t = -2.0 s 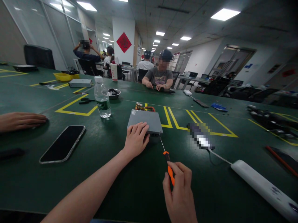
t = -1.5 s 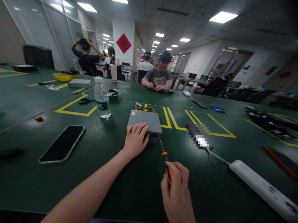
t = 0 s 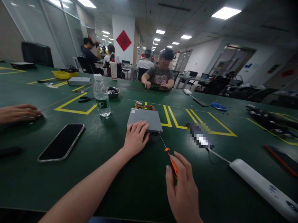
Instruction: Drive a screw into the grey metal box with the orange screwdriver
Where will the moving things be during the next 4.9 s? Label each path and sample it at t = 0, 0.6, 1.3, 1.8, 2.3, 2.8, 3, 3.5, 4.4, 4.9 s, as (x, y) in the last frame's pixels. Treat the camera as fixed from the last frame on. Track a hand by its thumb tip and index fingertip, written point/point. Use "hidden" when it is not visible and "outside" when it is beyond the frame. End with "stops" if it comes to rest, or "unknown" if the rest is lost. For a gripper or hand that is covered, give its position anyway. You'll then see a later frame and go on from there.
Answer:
orange and black screwdriver: (171, 158) (168, 159) (169, 159) (160, 160) (160, 158) (160, 158) (160, 158) (156, 158) (152, 158) (152, 159)
left hand: (148, 134)/(149, 126) (148, 134)/(149, 126) (148, 133)/(149, 126) (148, 134)/(149, 125) (148, 134)/(150, 126) (150, 136)/(151, 132) (150, 137)/(151, 137) (147, 136)/(153, 135) (148, 133)/(150, 126) (148, 133)/(150, 126)
right hand: (170, 168)/(169, 156) (167, 168)/(169, 155) (165, 168)/(168, 158) (160, 170)/(159, 160) (160, 169)/(160, 159) (159, 169)/(156, 159) (161, 169)/(157, 162) (157, 172)/(155, 165) (151, 177)/(147, 162) (150, 176)/(148, 162)

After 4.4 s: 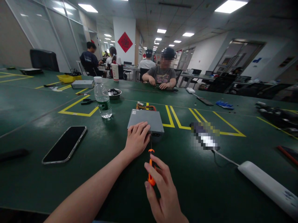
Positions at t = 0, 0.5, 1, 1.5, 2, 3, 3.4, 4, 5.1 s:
right hand: (151, 181)/(146, 166) (151, 180)/(148, 166) (152, 180)/(149, 166) (151, 182)/(151, 168) (156, 183)/(154, 169) (153, 181)/(155, 167) (156, 178)/(159, 167) (152, 183)/(155, 167) (149, 183)/(152, 168)

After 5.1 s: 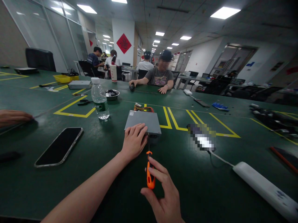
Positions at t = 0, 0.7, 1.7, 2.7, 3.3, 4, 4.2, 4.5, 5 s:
orange and black screwdriver: (150, 163) (153, 163) (155, 164) (155, 162) (162, 160) (169, 164) (171, 164) (174, 162) (165, 164)
right hand: (145, 186)/(148, 169) (150, 183)/(147, 169) (153, 175)/(154, 162) (156, 176)/(156, 161) (160, 171)/(162, 159) (172, 176)/(173, 165) (175, 174)/(176, 164) (178, 173)/(179, 164) (166, 178)/(164, 164)

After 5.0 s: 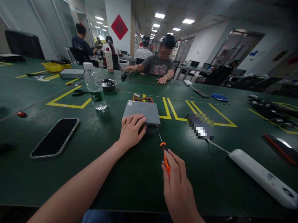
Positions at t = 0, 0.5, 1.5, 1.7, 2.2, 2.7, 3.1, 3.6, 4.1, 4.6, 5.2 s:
orange and black screwdriver: (165, 152) (168, 150) (171, 149) (165, 152) (163, 151) (163, 153) (164, 152) (170, 151) (169, 153) (159, 151) (150, 153)
right hand: (166, 166)/(164, 152) (171, 160)/(165, 152) (174, 160)/(172, 152) (165, 166)/(161, 153) (165, 167)/(161, 153) (162, 172)/(156, 156) (162, 163)/(163, 153) (168, 161)/(170, 150) (170, 160)/(170, 154) (159, 157)/(159, 151) (150, 165)/(145, 158)

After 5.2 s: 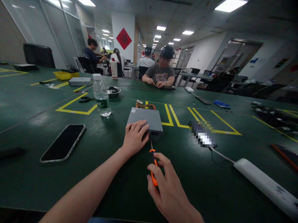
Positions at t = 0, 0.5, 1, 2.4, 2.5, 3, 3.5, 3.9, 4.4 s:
right hand: (155, 172)/(149, 165) (157, 185)/(150, 172) (158, 183)/(153, 173) (152, 188)/(150, 175) (152, 188)/(152, 176) (151, 186)/(152, 174) (148, 188)/(148, 174) (151, 189)/(152, 174) (151, 186)/(152, 171)

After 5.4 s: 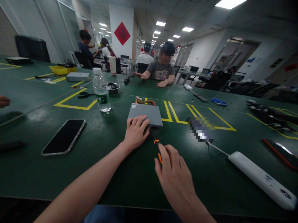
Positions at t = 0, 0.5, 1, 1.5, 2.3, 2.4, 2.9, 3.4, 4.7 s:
orange and black screwdriver: (159, 149) (160, 149) (164, 150) (174, 153) (168, 151) (168, 151) (168, 153) stops
left hand: (148, 128)/(150, 122) (148, 128)/(150, 122) (148, 128)/(150, 122) (148, 128)/(150, 122) (150, 131)/(149, 125) (150, 131)/(150, 127) (149, 129)/(149, 128) (147, 130)/(150, 129) (149, 131)/(152, 130)
right hand: (160, 156)/(159, 146) (164, 157)/(161, 147) (165, 158)/(166, 150) (176, 162)/(175, 153) (172, 161)/(170, 151) (172, 163)/(171, 152) (172, 165)/(171, 154) (170, 167)/(170, 154) (168, 165)/(168, 154)

